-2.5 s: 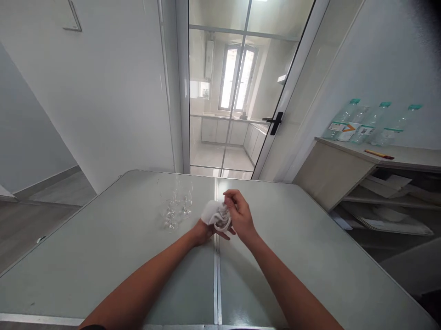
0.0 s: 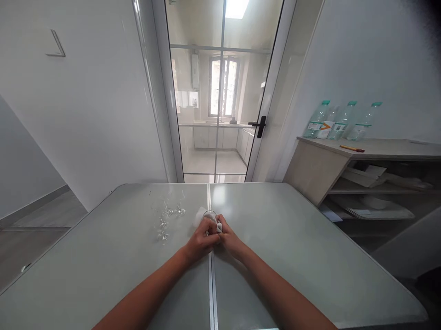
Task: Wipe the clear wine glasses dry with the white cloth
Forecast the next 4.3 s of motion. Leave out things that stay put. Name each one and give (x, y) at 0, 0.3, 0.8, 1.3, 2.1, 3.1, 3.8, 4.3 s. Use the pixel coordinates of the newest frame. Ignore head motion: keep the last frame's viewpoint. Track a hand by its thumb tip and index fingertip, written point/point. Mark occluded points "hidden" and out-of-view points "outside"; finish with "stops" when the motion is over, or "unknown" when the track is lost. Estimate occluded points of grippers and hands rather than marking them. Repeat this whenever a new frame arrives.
white cloth: (209, 218) (213, 217) (228, 216) (228, 219) (224, 220) (227, 219) (223, 212) (222, 215)
clear wine glass: (210, 221) (215, 218) (211, 213) (217, 220) (219, 225) (221, 223) (219, 223) (216, 225)
left hand: (215, 234)/(214, 243) (213, 220)/(206, 206) (210, 219)/(208, 206) (218, 228)/(216, 211) (222, 237)/(221, 218) (223, 234)/(220, 218) (224, 232)/(219, 217) (221, 226)/(223, 223)
right hand: (213, 236)/(216, 226) (214, 222)/(218, 220) (233, 209)/(236, 212) (226, 221)/(225, 214) (231, 211)/(222, 208) (230, 207)/(226, 203) (230, 211)/(225, 202) (224, 220)/(221, 209)

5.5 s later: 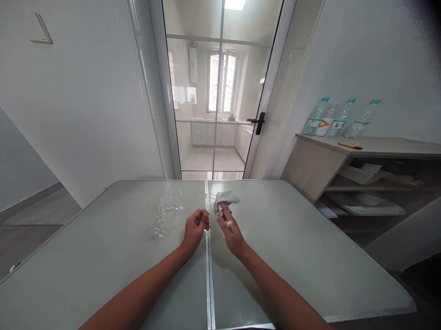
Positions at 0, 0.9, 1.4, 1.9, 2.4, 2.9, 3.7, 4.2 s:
white cloth: (225, 203) (222, 213) (210, 209) (222, 216) (214, 210) (217, 220) (211, 238) (213, 235)
clear wine glass: (209, 209) (215, 213) (208, 217) (217, 219) (211, 211) (209, 211) (207, 216) (205, 217)
left hand: (208, 214)/(208, 220) (213, 223)/(211, 225) (207, 217)/(205, 222) (215, 228)/(212, 231) (209, 215)/(207, 220) (212, 219)/(209, 224) (204, 215)/(209, 205) (205, 217)/(205, 204)
right hand: (221, 215)/(216, 202) (231, 204)/(219, 209) (209, 228)/(201, 217) (241, 201)/(231, 214) (223, 216)/(215, 211) (216, 220)/(215, 212) (208, 228)/(205, 231) (210, 226)/(212, 230)

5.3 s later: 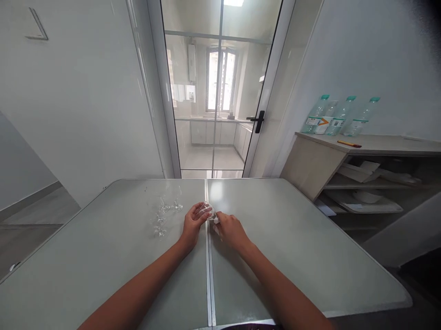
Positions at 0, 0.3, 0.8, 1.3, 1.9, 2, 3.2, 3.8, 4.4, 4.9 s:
white cloth: (215, 222) (215, 235) (224, 219) (218, 218) (225, 225) (226, 223) (227, 221) (234, 227) (223, 222) (245, 225)
clear wine glass: (206, 214) (210, 216) (210, 212) (207, 211) (206, 213) (208, 213) (207, 213) (208, 213) (213, 219) (243, 202)
left hand: (208, 213)/(205, 204) (209, 213)/(208, 206) (212, 216)/(207, 204) (206, 211)/(202, 201) (211, 217)/(201, 203) (213, 219)/(203, 205) (212, 219)/(202, 205) (211, 216)/(200, 204) (218, 227)/(210, 207) (209, 214)/(207, 209)
right hand: (217, 224)/(216, 225) (214, 223)/(212, 228) (223, 212)/(219, 209) (223, 218)/(217, 212) (221, 216)/(222, 217) (222, 215)/(222, 215) (224, 215)/(224, 215) (232, 212)/(231, 211) (222, 223)/(222, 225) (241, 211)/(242, 211)

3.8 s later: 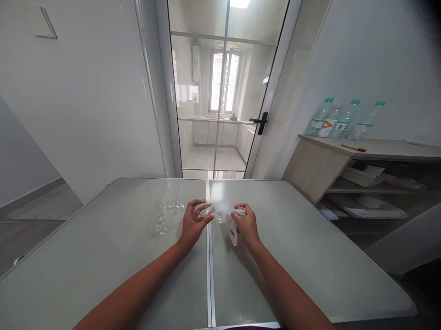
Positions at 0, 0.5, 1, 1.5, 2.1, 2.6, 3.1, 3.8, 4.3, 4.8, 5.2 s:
white cloth: (235, 227) (224, 222) (246, 226) (256, 222) (197, 234) (206, 224) (214, 213) (218, 219) (215, 231) (212, 247) (229, 226)
clear wine glass: (209, 213) (215, 219) (245, 203) (257, 199) stops
clear wine glass: (160, 222) (160, 222) (160, 222) (160, 222) (160, 222) (159, 225) (187, 226) (201, 215) (198, 214) (197, 211) (205, 216)
left hand: (212, 216)/(202, 203) (220, 227)/(212, 207) (211, 214)/(209, 209) (213, 215)/(210, 211) unknown
right hand: (234, 212)/(233, 212) (223, 223)/(223, 225) (242, 212)/(243, 212) (252, 208)/(253, 210) (191, 229)/(187, 214) (155, 237)/(160, 224) (195, 210)/(199, 212) (219, 218)/(219, 206) (225, 214)/(223, 208) (216, 234)/(216, 231) (231, 208)/(230, 209)

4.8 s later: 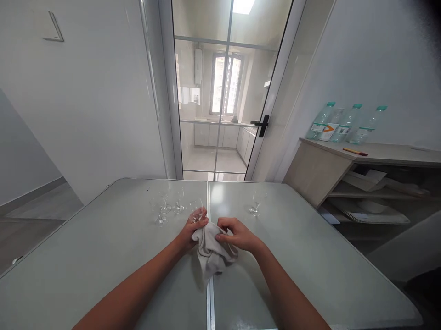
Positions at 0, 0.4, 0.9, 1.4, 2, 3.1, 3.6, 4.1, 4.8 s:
white cloth: (213, 250) (230, 229) (229, 231) (228, 236) (234, 235) (237, 226) (236, 234) (233, 233) (233, 229)
clear wine glass: (198, 214) (206, 218) (215, 217) (218, 223) (220, 221) stops
left hand: (208, 221)/(202, 217) (210, 214)/(208, 214) (217, 225)/(212, 211) (219, 232)/(216, 218) (217, 226)/(216, 223) (216, 225)/(216, 222) (216, 227)/(215, 225) stops
right hand: (217, 237)/(217, 234) (232, 210)/(231, 212) (234, 212)/(232, 212) (224, 227)/(220, 210) (232, 215)/(222, 209) (245, 203)/(234, 204) (234, 210)/(225, 210) (235, 209)/(226, 210) (240, 204)/(233, 206)

